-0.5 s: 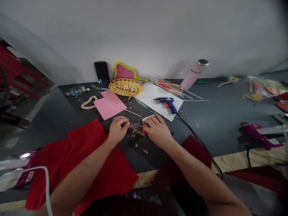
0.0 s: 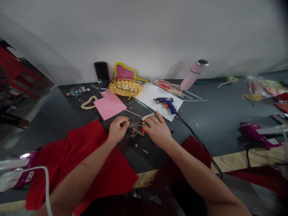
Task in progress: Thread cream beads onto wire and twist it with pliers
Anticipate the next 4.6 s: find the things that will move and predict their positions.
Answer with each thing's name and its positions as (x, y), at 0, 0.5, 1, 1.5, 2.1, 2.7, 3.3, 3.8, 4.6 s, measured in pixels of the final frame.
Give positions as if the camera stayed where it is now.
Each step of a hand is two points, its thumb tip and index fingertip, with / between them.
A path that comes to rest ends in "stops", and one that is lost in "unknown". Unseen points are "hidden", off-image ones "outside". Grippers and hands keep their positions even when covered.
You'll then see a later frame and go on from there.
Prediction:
red-handled scissors: (141, 123) (141, 123) (142, 123) (142, 123) (154, 109) (153, 112) (140, 120) stops
small cream bead piece: hidden hidden hidden hidden (124, 118) (127, 117) (122, 114) (122, 114) (123, 112)
left hand: (127, 123)/(129, 124) (128, 123)/(129, 124) (129, 123)/(131, 125) (129, 123)/(131, 125) (123, 116)/(123, 118) (127, 119)/(126, 117) (122, 116)/(122, 116) (122, 116)/(122, 117) (124, 117)/(124, 113)
right hand: (146, 127)/(145, 128) (146, 127)/(145, 128) (147, 126)/(146, 127) (147, 127)/(145, 127) (154, 116)/(152, 115) (149, 122)/(149, 114) (146, 128)/(144, 122) stops

